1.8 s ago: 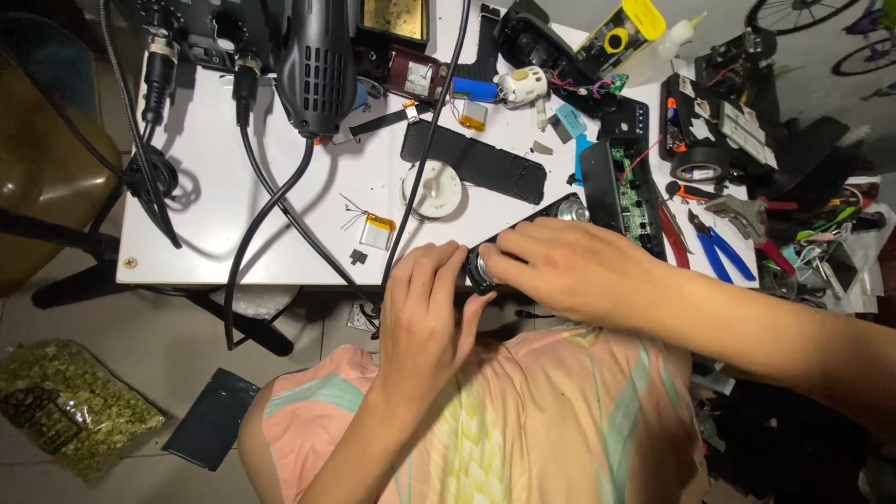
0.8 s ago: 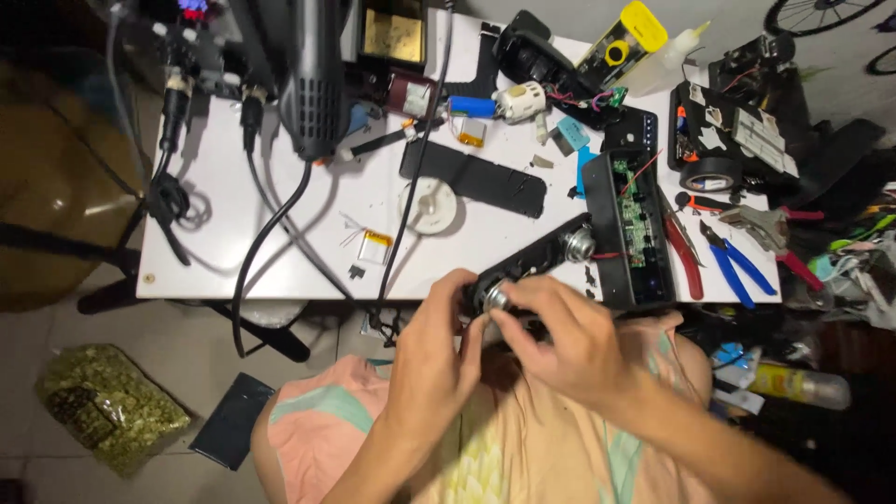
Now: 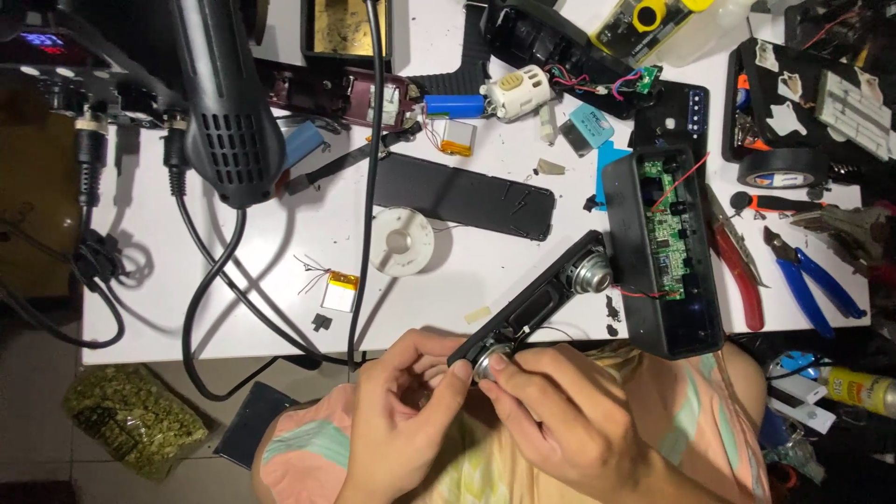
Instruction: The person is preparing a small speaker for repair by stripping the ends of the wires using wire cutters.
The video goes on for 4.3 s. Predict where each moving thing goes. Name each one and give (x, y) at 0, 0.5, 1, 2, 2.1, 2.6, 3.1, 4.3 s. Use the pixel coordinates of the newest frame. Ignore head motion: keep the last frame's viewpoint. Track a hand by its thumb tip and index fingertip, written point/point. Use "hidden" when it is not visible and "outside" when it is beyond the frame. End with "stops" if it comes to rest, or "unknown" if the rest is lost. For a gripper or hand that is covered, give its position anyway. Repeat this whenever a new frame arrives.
small round speaker driver: (491, 364) (493, 367) (507, 365) (506, 362) (510, 358) (507, 354) (498, 359) (497, 350)
left hand: (465, 376)/(473, 361) (468, 380)/(469, 369) (479, 373)/(485, 369) (471, 356)/(477, 350) (471, 357)/(478, 351) (473, 359)/(479, 354) (469, 353)/(476, 352) (467, 353)/(474, 348)
right hand: (490, 377)/(496, 367) (494, 387)/(497, 386) (513, 383)/(521, 359) (516, 382)/(530, 363) (516, 379)/(526, 357) (510, 372)/(512, 350) (514, 378)/(514, 354) (503, 372)/(507, 354)

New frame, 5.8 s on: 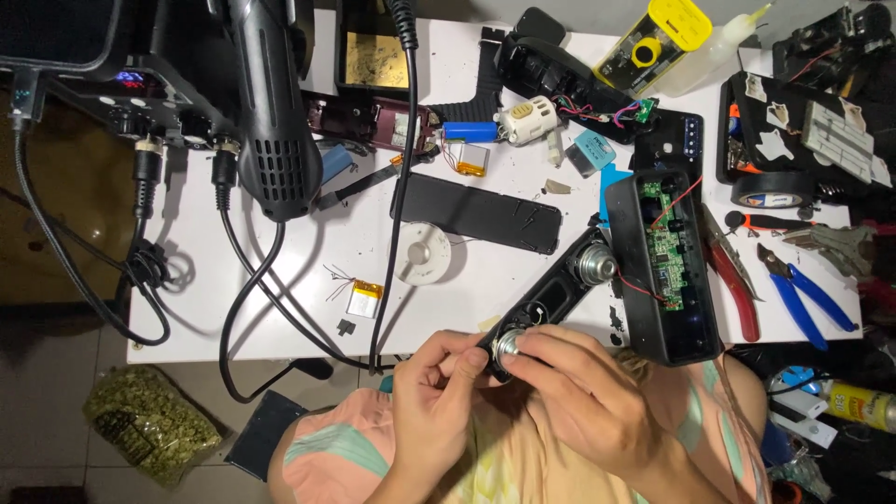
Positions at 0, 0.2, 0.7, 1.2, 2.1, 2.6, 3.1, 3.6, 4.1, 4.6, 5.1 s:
small round speaker driver: (510, 350) (510, 350) (504, 348) (510, 353) (479, 359) (498, 413) (533, 435) (541, 435) (542, 432) (546, 433) (546, 425)
black speaker mounting panel: (549, 298) (550, 298) (550, 293) (550, 305) (536, 335) (536, 362) (566, 367) (554, 374) (552, 371) (551, 366) (551, 357)
left hand: (480, 356)/(490, 348) (480, 352)/(490, 349) (477, 343)/(490, 351) (515, 376)/(494, 352) (475, 364)/(452, 316) (492, 419)/(479, 389) (531, 456)/(521, 424) (544, 458)/(533, 424) (551, 453)/(535, 424) (567, 462)/(543, 424) (542, 446)/(516, 432)
right hand: (524, 377)/(508, 356) (525, 371)/(517, 344) (529, 361)/(512, 346) (534, 366)/(530, 350) (551, 432)/(535, 395) (544, 419)/(518, 381) (594, 419)/(524, 382) (581, 427)/(521, 380) (577, 427)/(522, 390) (584, 408)/(512, 391) (562, 433)/(510, 380)

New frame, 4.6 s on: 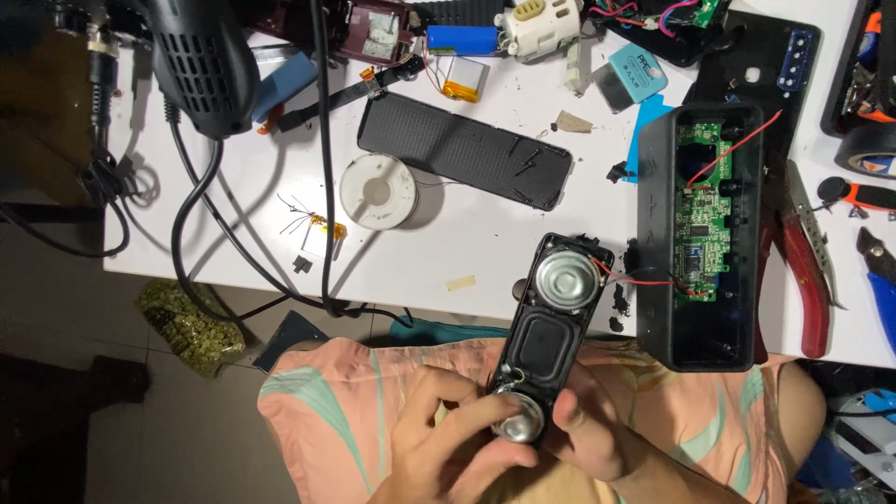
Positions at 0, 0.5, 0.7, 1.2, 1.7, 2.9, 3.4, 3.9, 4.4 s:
small round speaker driver: (518, 417) (523, 408) (527, 409) (529, 406) (529, 407) (525, 411) (530, 414) (535, 407) (539, 401)
black speaker mounting panel: (545, 343) (539, 335) (541, 338) (550, 337) (554, 339) (542, 337) (543, 340) (552, 335) (557, 328)
left hand: (535, 453)/(515, 407) (502, 432)/(481, 409) (494, 419)/(503, 403) (493, 420)/(494, 411) (499, 438)/(494, 420) (494, 429)/(490, 422) (500, 426)/(499, 420) (509, 408)/(502, 407) (506, 400)/(511, 406)
right hand: (569, 400)/(498, 362) (534, 422)/(497, 350) (542, 416)/(499, 351) (529, 421)/(502, 362) (534, 426)/(511, 370) (519, 427)/(536, 409) (532, 426)/(532, 411) (539, 418)/(538, 401) (545, 412)/(549, 399)

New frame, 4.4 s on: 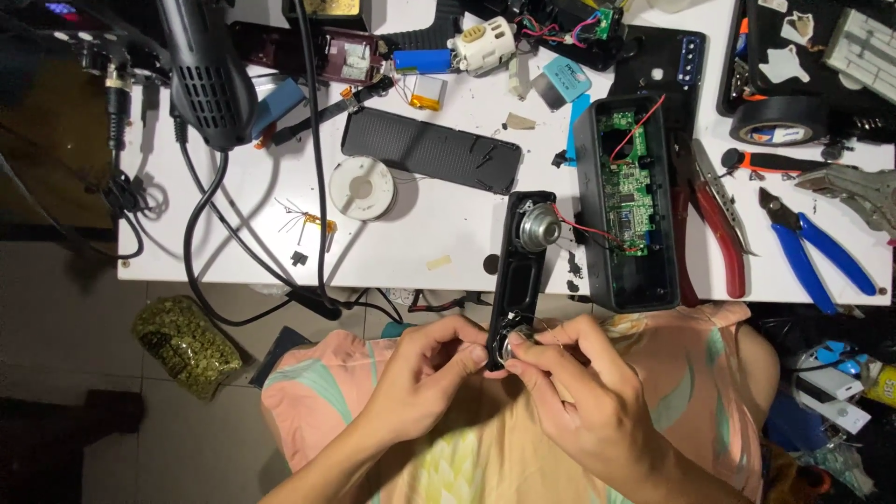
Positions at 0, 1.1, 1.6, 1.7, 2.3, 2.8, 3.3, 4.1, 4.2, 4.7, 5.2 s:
small round speaker driver: (511, 347) (511, 361) (519, 352) (537, 352) (594, 378) (590, 431) (740, 455) (603, 424) (594, 429) (570, 432) (560, 423)
black speaker mounting panel: (519, 281) (514, 285) (515, 279) (509, 273) (510, 263) stops
blue-handled wire cutters: (806, 245) (806, 245) (806, 245) (806, 245) (806, 245) (806, 245) (793, 214) (812, 295) (790, 341) (704, 355) (694, 360)
left hand: (484, 355)/(489, 361) (487, 368)/(490, 364) (473, 345)/(480, 345) (459, 332)/(474, 324) (415, 287)/(410, 259) (567, 456)/(589, 391) outside/(734, 361) (549, 433)/(651, 364) (549, 434)/(653, 343) (539, 476)/(611, 373) (528, 451)/(595, 377)
right hand: (517, 358)/(518, 343) (536, 367)/(534, 355) (521, 364)/(534, 335) (555, 369)/(558, 335) (618, 393)/(628, 350) (621, 464)/(646, 454) (833, 261)/(877, 234) outside outside outside/(784, 479) outside

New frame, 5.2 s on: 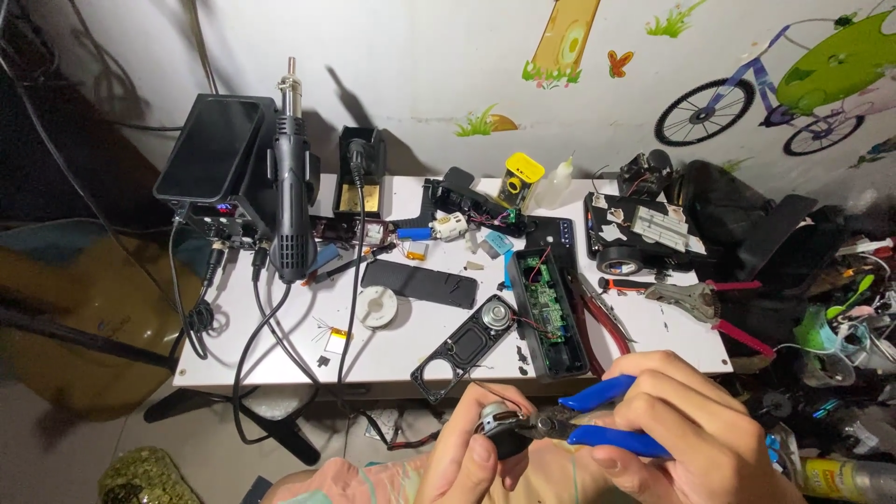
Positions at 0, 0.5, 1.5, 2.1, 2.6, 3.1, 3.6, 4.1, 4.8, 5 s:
small round speaker driver: (504, 430) (498, 452) (480, 443) (478, 442) (468, 420) (471, 412) (474, 403) (467, 418) (459, 386) (456, 377)
blue-handled wire cutters: (592, 417) (591, 427) (578, 437) (566, 437) (516, 425) (511, 411) (507, 417) (501, 429) (498, 396) (489, 413)
left hand: (485, 432)/(524, 410) (464, 446)/(519, 438) (456, 428)/(504, 427) (461, 433)/(500, 424) (443, 391)/(486, 410) (456, 376)/(486, 390) (456, 384)/(480, 387) (448, 384)/(477, 402) (442, 365)/(460, 382) (431, 340)/(444, 351)
right hand: (585, 450)/(601, 435) (580, 460)/(612, 449) (567, 478)/(587, 462) (559, 463)/(579, 465) (529, 435)/(531, 466) (519, 423)/(499, 428) (517, 425)/(497, 430) (513, 430)/(509, 465) (486, 417)/(503, 400) (504, 404)/(484, 451)

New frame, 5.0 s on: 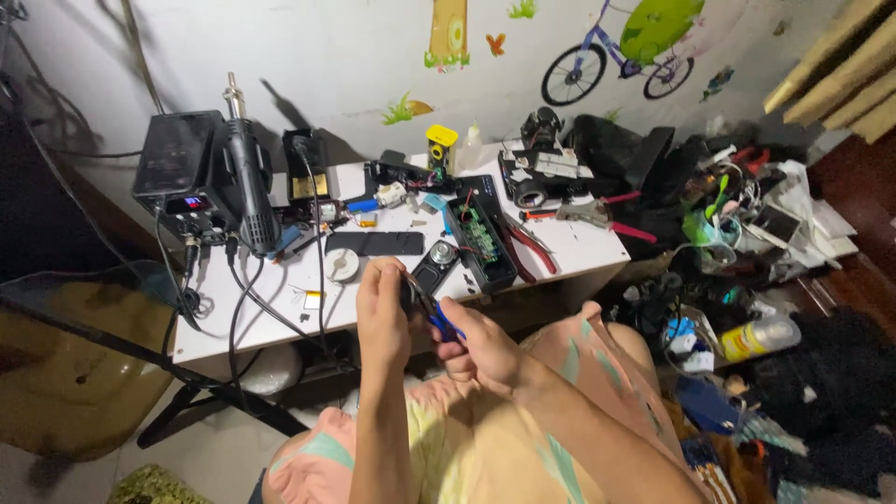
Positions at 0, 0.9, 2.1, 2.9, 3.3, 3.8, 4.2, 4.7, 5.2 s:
small round speaker driver: (407, 294) (403, 310) hidden (510, 192) (525, 203) (529, 241) (519, 277) (500, 300) (434, 305)
blue-handled wire cutters: (440, 318) (468, 321) (577, 207) (585, 208) (601, 208) (585, 235) (573, 281) (549, 310) (515, 290)
left hand: (380, 269)/(394, 276) (372, 279)/(390, 288) (533, 225)/(539, 208) (529, 196)/(525, 202) (537, 207)/(531, 210) (557, 234)/(555, 249) (549, 273)/(543, 288) (533, 297)/(525, 297) (415, 285)/(420, 288)
right hand: (443, 293)/(437, 335) (479, 285)/(456, 335) (564, 212)/(593, 221) (573, 213)/(597, 220) (583, 211)/(612, 224) (565, 237)/(591, 239) (597, 274)/(580, 276) (546, 340)/(535, 291) (492, 305)/(490, 255)

